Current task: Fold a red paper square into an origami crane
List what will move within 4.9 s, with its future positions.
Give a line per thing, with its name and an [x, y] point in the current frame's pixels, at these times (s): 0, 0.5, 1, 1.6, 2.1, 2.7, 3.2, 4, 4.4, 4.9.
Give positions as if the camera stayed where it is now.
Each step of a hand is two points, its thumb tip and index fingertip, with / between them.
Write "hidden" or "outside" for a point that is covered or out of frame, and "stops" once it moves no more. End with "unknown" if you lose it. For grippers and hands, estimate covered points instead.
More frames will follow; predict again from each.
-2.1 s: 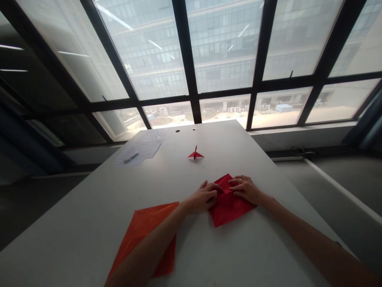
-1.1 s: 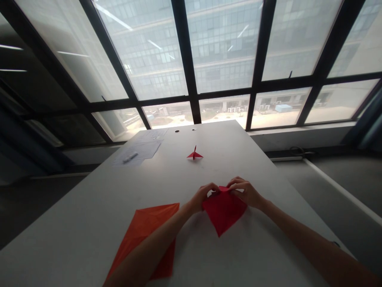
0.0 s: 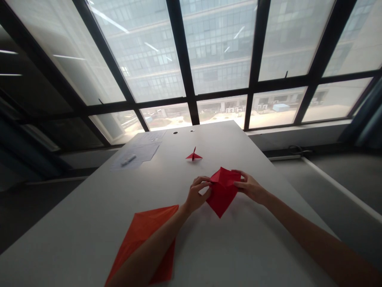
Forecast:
red paper square: [223, 191] [221, 190] [220, 187] [219, 185] [221, 183] [222, 196] [222, 196] [221, 195] [219, 190] [220, 192]
right hand: [234, 182]/[232, 171] [230, 183]/[226, 178] [228, 186]/[225, 184] [228, 190]/[227, 181] [233, 179]/[234, 170] [226, 192]/[226, 176] [228, 187]/[230, 186] [225, 192]/[225, 178] [223, 196]/[224, 183] [226, 188]/[226, 184]

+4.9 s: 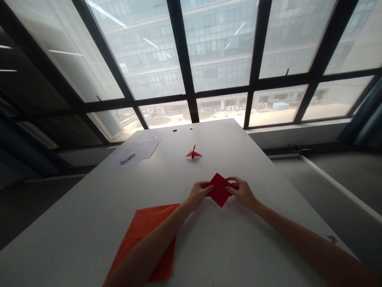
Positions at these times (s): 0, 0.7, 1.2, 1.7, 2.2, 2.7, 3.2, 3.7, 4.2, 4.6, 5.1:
red paper square: [220, 190] [218, 200] [220, 201] [223, 191] [225, 196] [220, 194] [225, 186] [220, 189] [224, 192] [222, 191] [220, 187]
left hand: [215, 185]/[217, 185] [217, 187]/[218, 189] [215, 184]/[216, 183] [214, 185]/[214, 175] [224, 202]/[224, 185] [220, 199]/[218, 183] [224, 202]/[226, 186] [216, 192]/[217, 181] [219, 196]/[224, 185] [213, 195]/[225, 191] [220, 198]/[222, 191]
right hand: [226, 186]/[226, 182] [225, 191]/[224, 186] [226, 191]/[224, 185] [231, 185]/[230, 178] [230, 189]/[224, 180] [222, 203]/[219, 187] [226, 194]/[225, 180] [221, 197]/[218, 196] [230, 188]/[227, 184] [231, 188]/[227, 187] [229, 193]/[224, 190]

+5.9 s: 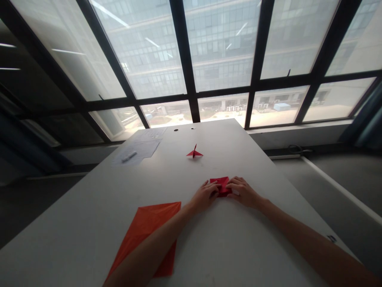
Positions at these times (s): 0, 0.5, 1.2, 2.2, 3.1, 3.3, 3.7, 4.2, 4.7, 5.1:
left hand: [218, 194]/[221, 195] [217, 194]/[224, 193] [217, 190]/[219, 190] [215, 188]/[215, 190] [222, 199]/[221, 182] [220, 196]/[216, 180] [218, 192]/[213, 176] [216, 191]/[220, 180] [216, 191]/[218, 191] [215, 188]/[216, 179]

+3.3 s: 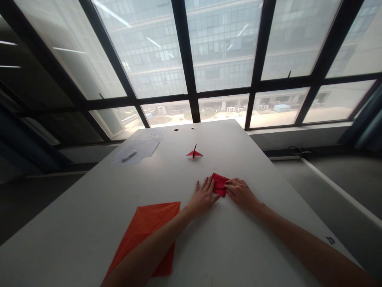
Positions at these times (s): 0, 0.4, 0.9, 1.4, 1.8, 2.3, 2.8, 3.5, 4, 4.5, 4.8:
red paper square: [219, 185] [218, 185] [220, 185] [219, 186] [218, 186] [221, 189] [221, 191] [221, 189] [222, 189] [222, 196] [221, 186]
left hand: [219, 196]/[216, 180] [217, 192]/[213, 176] [215, 191]/[219, 181] [216, 191]/[218, 192] [215, 189]/[215, 180] [213, 189]/[215, 176] [214, 189]/[218, 188] [219, 196]/[219, 180] [217, 196]/[221, 183] [218, 191]/[220, 191] [218, 189]/[216, 178]
right hand: [227, 190]/[222, 187] [226, 192]/[221, 187] [227, 190]/[224, 184] [225, 193]/[222, 189] [226, 192]/[223, 188] [230, 187]/[227, 180] [231, 188]/[228, 189] [228, 191]/[224, 183] [229, 190]/[227, 178] [228, 190]/[226, 192] [229, 186]/[230, 186]

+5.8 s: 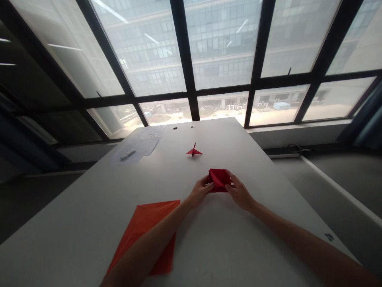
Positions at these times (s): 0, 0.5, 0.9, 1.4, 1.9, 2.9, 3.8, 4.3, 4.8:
red paper square: [219, 180] [223, 183] [223, 186] [221, 191] [223, 192] [222, 194] [222, 191] [218, 191] [221, 193]
left hand: [216, 183]/[219, 175] [218, 185]/[220, 177] [215, 181]/[213, 172] [218, 186]/[215, 174] [221, 196]/[226, 193] [218, 194]/[222, 186] [216, 191]/[215, 177] [214, 188]/[217, 183] [222, 196]/[225, 185]
right hand: [224, 186]/[225, 171] [230, 181]/[232, 171] [229, 181]/[228, 178] [231, 183]/[229, 183] [231, 188]/[226, 185] [226, 192]/[220, 189] [230, 187]/[227, 182] [225, 194]/[223, 195] [225, 192]/[218, 183]

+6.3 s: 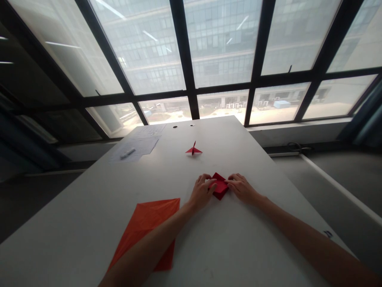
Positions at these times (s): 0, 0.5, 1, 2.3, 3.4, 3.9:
red paper square: [219, 186] [220, 185] [221, 188] [222, 179] stops
left hand: [215, 185]/[218, 182] [219, 195]/[222, 182] [222, 200]/[223, 185] [217, 185]/[216, 177] [205, 179]/[209, 174] [207, 176]/[210, 171]
right hand: [228, 184]/[224, 184] [229, 183]/[225, 180] [228, 186]/[222, 181] [228, 178]/[228, 182] [242, 169]/[243, 168] [241, 169]/[242, 168]

